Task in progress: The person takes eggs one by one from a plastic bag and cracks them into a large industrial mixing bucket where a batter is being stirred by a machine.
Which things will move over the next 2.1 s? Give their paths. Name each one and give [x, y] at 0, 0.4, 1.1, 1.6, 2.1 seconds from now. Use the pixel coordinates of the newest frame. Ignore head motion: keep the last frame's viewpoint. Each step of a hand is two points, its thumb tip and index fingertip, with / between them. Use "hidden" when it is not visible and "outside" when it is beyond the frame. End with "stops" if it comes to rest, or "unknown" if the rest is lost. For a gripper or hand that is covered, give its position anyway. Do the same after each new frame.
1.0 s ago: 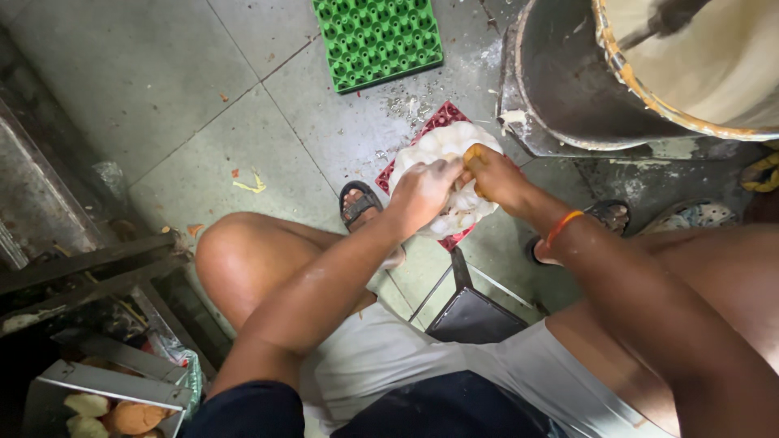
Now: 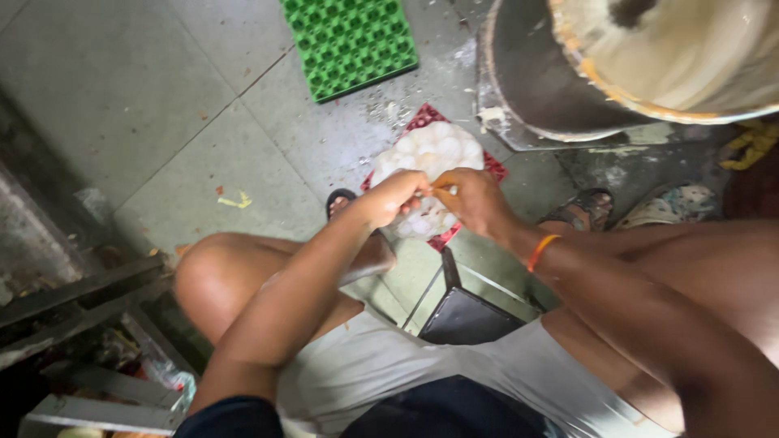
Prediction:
clear plastic bag of white eggs: [428, 176] [432, 177] [432, 185] [421, 180] [410, 180]
left hand: [426, 184]/[427, 192] [426, 186]/[427, 193] [392, 161]/[387, 164] [406, 150]/[398, 132] [365, 89]/[353, 69]
right hand: [433, 194]/[432, 184] [435, 196]/[433, 187] [475, 197]/[475, 199] [450, 204]/[452, 206] [404, 188]/[403, 164]

